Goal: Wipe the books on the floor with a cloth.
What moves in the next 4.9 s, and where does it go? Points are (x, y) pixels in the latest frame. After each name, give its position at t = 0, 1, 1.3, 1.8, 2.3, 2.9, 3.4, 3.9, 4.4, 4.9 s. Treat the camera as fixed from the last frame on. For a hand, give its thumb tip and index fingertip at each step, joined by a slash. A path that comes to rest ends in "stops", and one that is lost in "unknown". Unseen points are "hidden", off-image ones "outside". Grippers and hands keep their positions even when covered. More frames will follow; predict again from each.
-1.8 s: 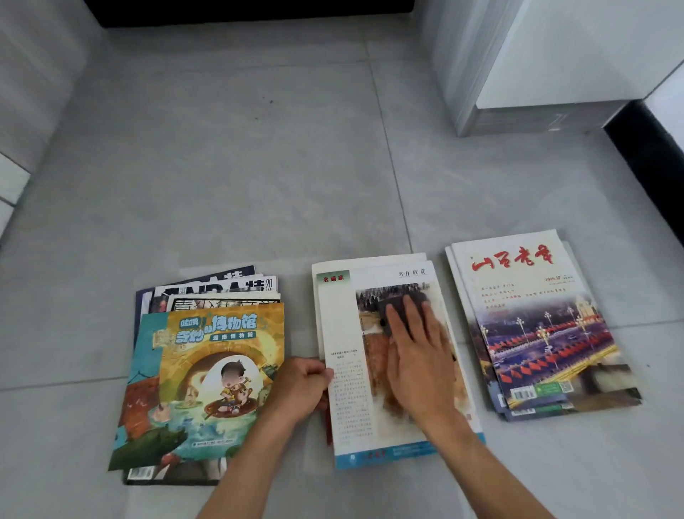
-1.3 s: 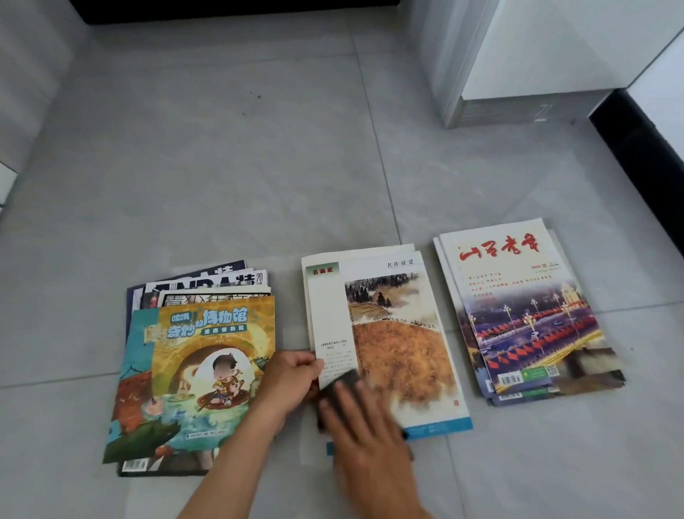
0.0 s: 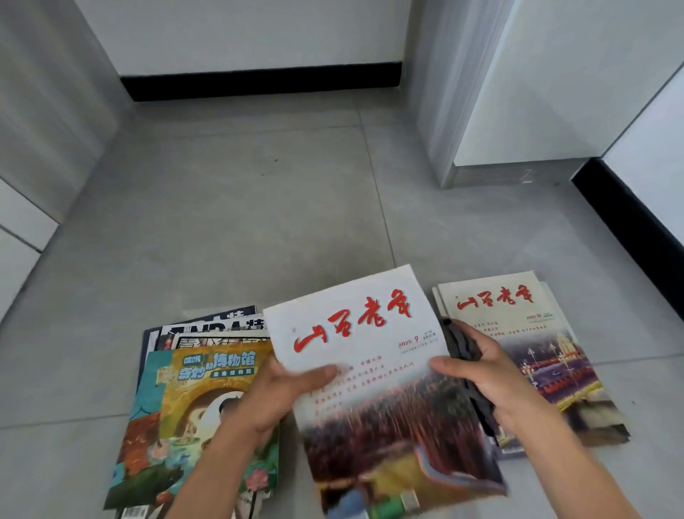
dark grey cloth: (466, 358) (427, 291) (436, 321) (449, 330) (415, 346) (446, 350) (446, 381) (538, 419) (529, 480) (379, 375)
magazine with forest cover: (379, 391) (368, 398) (371, 392) (386, 408) (342, 409) (329, 406) (322, 366) (454, 310) (513, 343) (513, 343)
magazine with pink cover: (341, 303) (341, 303) (341, 303) (341, 303) (341, 303) (341, 303) (341, 303) (341, 303) (341, 303) (394, 389)
left hand: (347, 376)/(335, 352) (336, 371)/(338, 360) (336, 386)/(323, 365) (318, 417)/(320, 399) (317, 355)/(311, 360) (289, 353)/(289, 355) (264, 342)/(255, 343) (328, 358)/(327, 347) (346, 408)/(325, 381) (346, 409)/(341, 394)
right hand: (423, 366)/(430, 327) (441, 312)/(420, 275) (414, 333)/(417, 298) (429, 347)/(424, 309) (419, 364)/(394, 329) (441, 362)/(426, 325) (427, 384)/(434, 351) (531, 382)/(528, 375) (546, 450)/(530, 462) (383, 382)/(391, 351)

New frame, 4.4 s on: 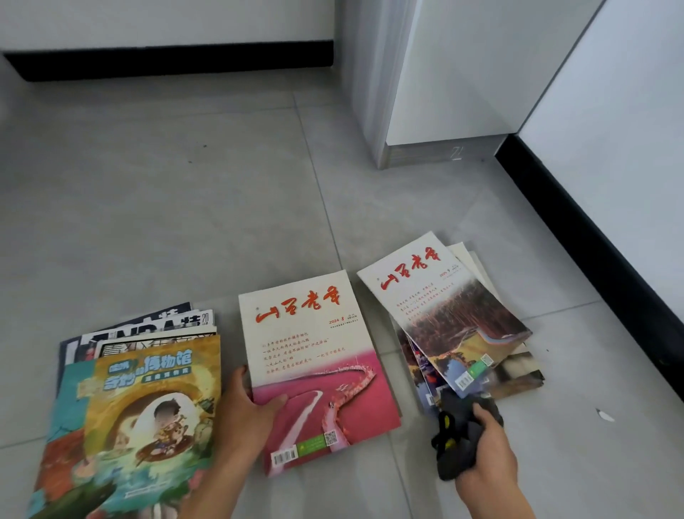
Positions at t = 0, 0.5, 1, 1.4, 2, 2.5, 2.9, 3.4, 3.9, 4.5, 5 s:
dark grey cloth: (460, 430) (318, 356) (318, 345) (291, 372) (307, 371) (322, 339) (315, 311) (332, 283) (327, 312) (324, 420) (288, 355)
magazine with pink cover: (317, 366) (333, 369) stops
left hand: (288, 393)/(265, 369) (289, 394)/(283, 380) (291, 394)/(279, 385) (280, 395)/(278, 384) (290, 392)/(277, 386) (289, 392)/(278, 382) (289, 393)/(279, 384) (290, 392)/(279, 383) (291, 394)/(279, 388) (277, 400)/(274, 398) (259, 408)/(277, 399)
right hand: (471, 401)/(461, 414) (322, 362)/(329, 331) (313, 377)/(317, 336) (298, 400)/(295, 370) (315, 396)/(313, 354) (326, 361)/(326, 332) (310, 332)/(308, 307) (312, 299)/(318, 280) (319, 337)/(324, 310) (332, 457)/(319, 422) (286, 373)/(280, 344)

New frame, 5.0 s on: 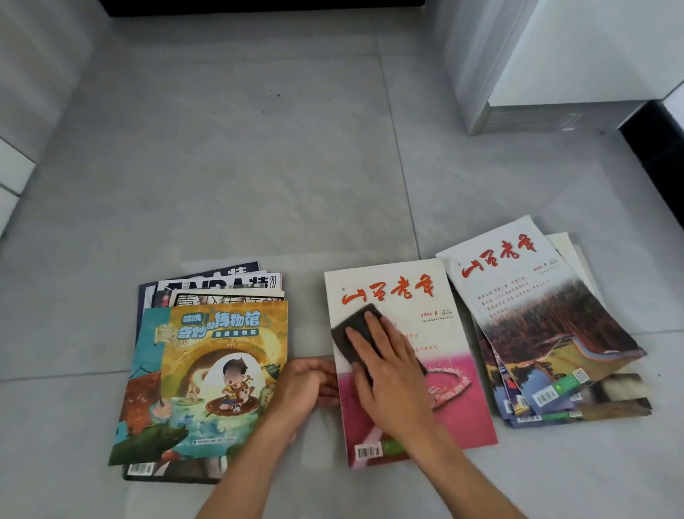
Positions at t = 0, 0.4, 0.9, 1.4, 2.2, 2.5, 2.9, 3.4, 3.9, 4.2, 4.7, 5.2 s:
dark grey cloth: (359, 334) (350, 376) (379, 298) (424, 280) (351, 328) (370, 354) (377, 359) (439, 405) (446, 434) (424, 346) (553, 385) (453, 367)
magazine with pink cover: (406, 358) (406, 358) (406, 358) (406, 358) (422, 359) (454, 374) (458, 379) (419, 432) (381, 388) (439, 418) (410, 361) (389, 356)
left hand: (325, 383)/(345, 378) (313, 335)/(338, 351) (340, 365)/(343, 353) (341, 361)/(342, 353) (347, 368)/(366, 355) (363, 420)/(397, 401) (370, 394)/(390, 382) (367, 338)/(363, 338) (307, 299)/(309, 313) (365, 313)/(365, 326) (284, 246)/(292, 261) (334, 365)/(345, 369)
right hand: (356, 352)/(351, 320) (353, 426)/(339, 386) (381, 320)/(377, 289) (418, 294)/(421, 268) (349, 330)/(355, 294) (368, 360)/(376, 323) (373, 383)/(386, 333) (423, 421)/(419, 376) (430, 455)/(421, 407) (411, 372)/(415, 326) (531, 397)/(529, 339) (447, 397)/(454, 364)

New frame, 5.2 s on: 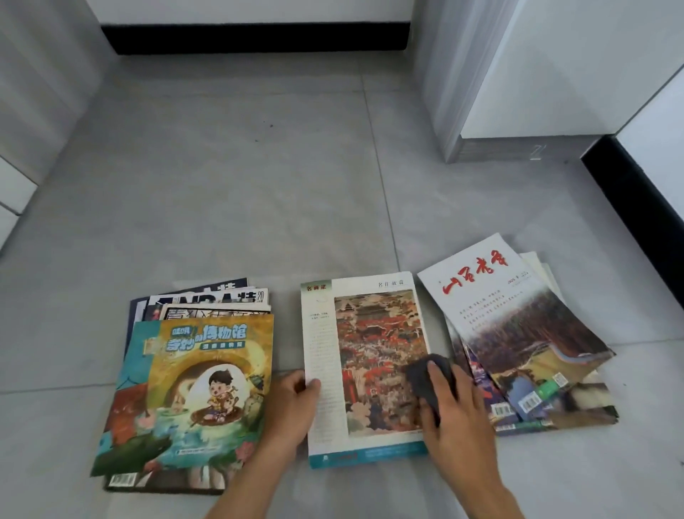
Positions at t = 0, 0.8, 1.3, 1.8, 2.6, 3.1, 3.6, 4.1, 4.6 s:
dark grey cloth: (430, 378) (358, 387) (405, 326) (406, 290) (367, 402) (361, 360) (384, 329) (475, 343) (360, 278)
magazine with pink cover: (369, 367) (390, 362) (384, 363) (381, 363) (386, 363) (403, 348) (393, 361) (374, 377) (375, 345)
left hand: (316, 376)/(326, 380) (335, 382)/(332, 380) (334, 382)/(327, 387) (333, 383)/(326, 389) (330, 384)/(325, 388) (349, 371)/(353, 376) (323, 344)/(343, 344) (325, 390)/(325, 343) (353, 323)/(360, 332)
right hand: (423, 406)/(430, 375) (374, 403)/(373, 368) (400, 343)/(400, 314) (393, 307)/(395, 280) (381, 431)/(371, 393) (358, 380)/(367, 340) (368, 358)/(374, 316) (454, 377)/(441, 320) (394, 296)/(368, 239)

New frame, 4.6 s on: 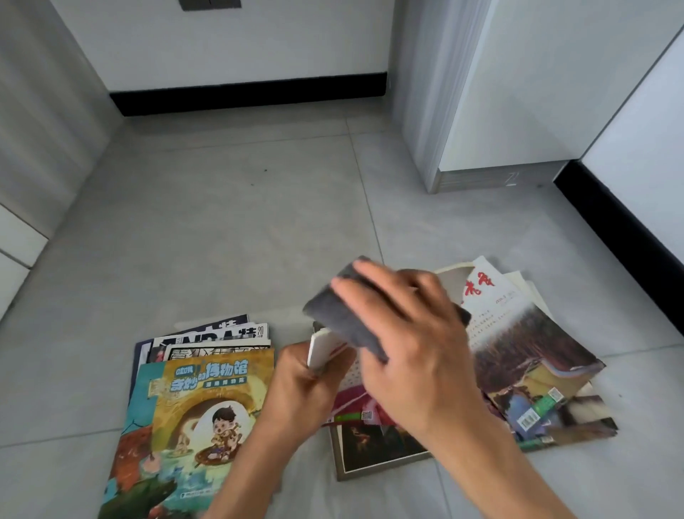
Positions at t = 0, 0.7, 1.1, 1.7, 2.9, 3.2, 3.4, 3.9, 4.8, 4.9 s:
dark grey cloth: (347, 307) (444, 282) (447, 294) (401, 333) (416, 344) (451, 350) (534, 338) (549, 438) (362, 396) (370, 353)
magazine with pink cover: (369, 369) (349, 371) (368, 365) (368, 396) (358, 422) (366, 421) (412, 358) (494, 330) stops
left hand: (346, 349)/(353, 357) (310, 362)/(317, 343) (303, 384)/(308, 360) (329, 363)/(327, 367) (325, 361)/(333, 357) (336, 355)/(342, 351) (326, 348)/(324, 332) (348, 420)/(337, 391) (334, 401)/(331, 368) (335, 401)/(331, 368)
right hand: (379, 321)/(352, 272) (450, 304)/(441, 262) (424, 307)/(426, 271) (409, 348)/(379, 305) (413, 363)/(393, 319) (448, 367)/(437, 336) (513, 354)/(521, 329) (538, 427)/(572, 430) (365, 409)/(359, 379) (371, 372)/(368, 344)

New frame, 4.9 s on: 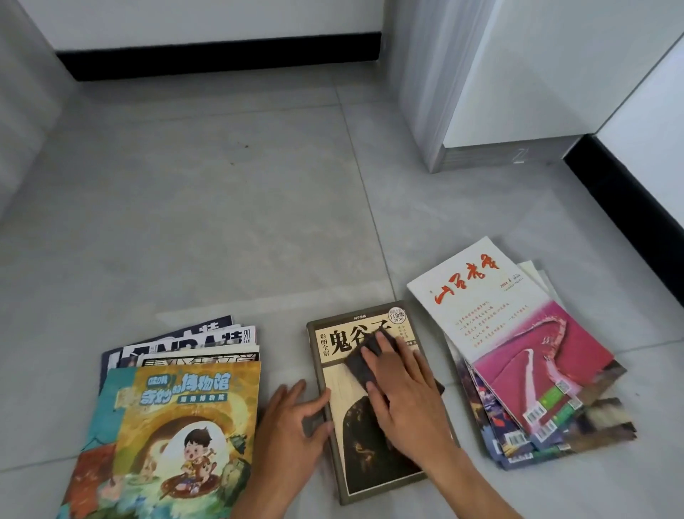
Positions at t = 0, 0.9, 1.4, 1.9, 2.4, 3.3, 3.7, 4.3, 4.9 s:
dark grey cloth: (372, 360) (338, 323) (332, 328) (347, 386) (369, 457) (401, 329) (400, 371) (435, 404) (433, 402)
left hand: (334, 415)/(329, 377) (334, 414)/(324, 385) (310, 419)/(323, 396) (301, 423)/(310, 381) (293, 417)/(296, 386) (320, 422)/(319, 397) (313, 425)/(319, 399) (308, 427)/(322, 404) (356, 428)/(329, 415)
right hand: (374, 381)/(369, 348) (332, 350)/(320, 323) (325, 357)/(316, 329) (335, 403)/(322, 377) (352, 499)/(336, 455) (378, 349)/(378, 318) (400, 404)/(393, 369) (423, 429)/(425, 392) (422, 424)/(422, 385)

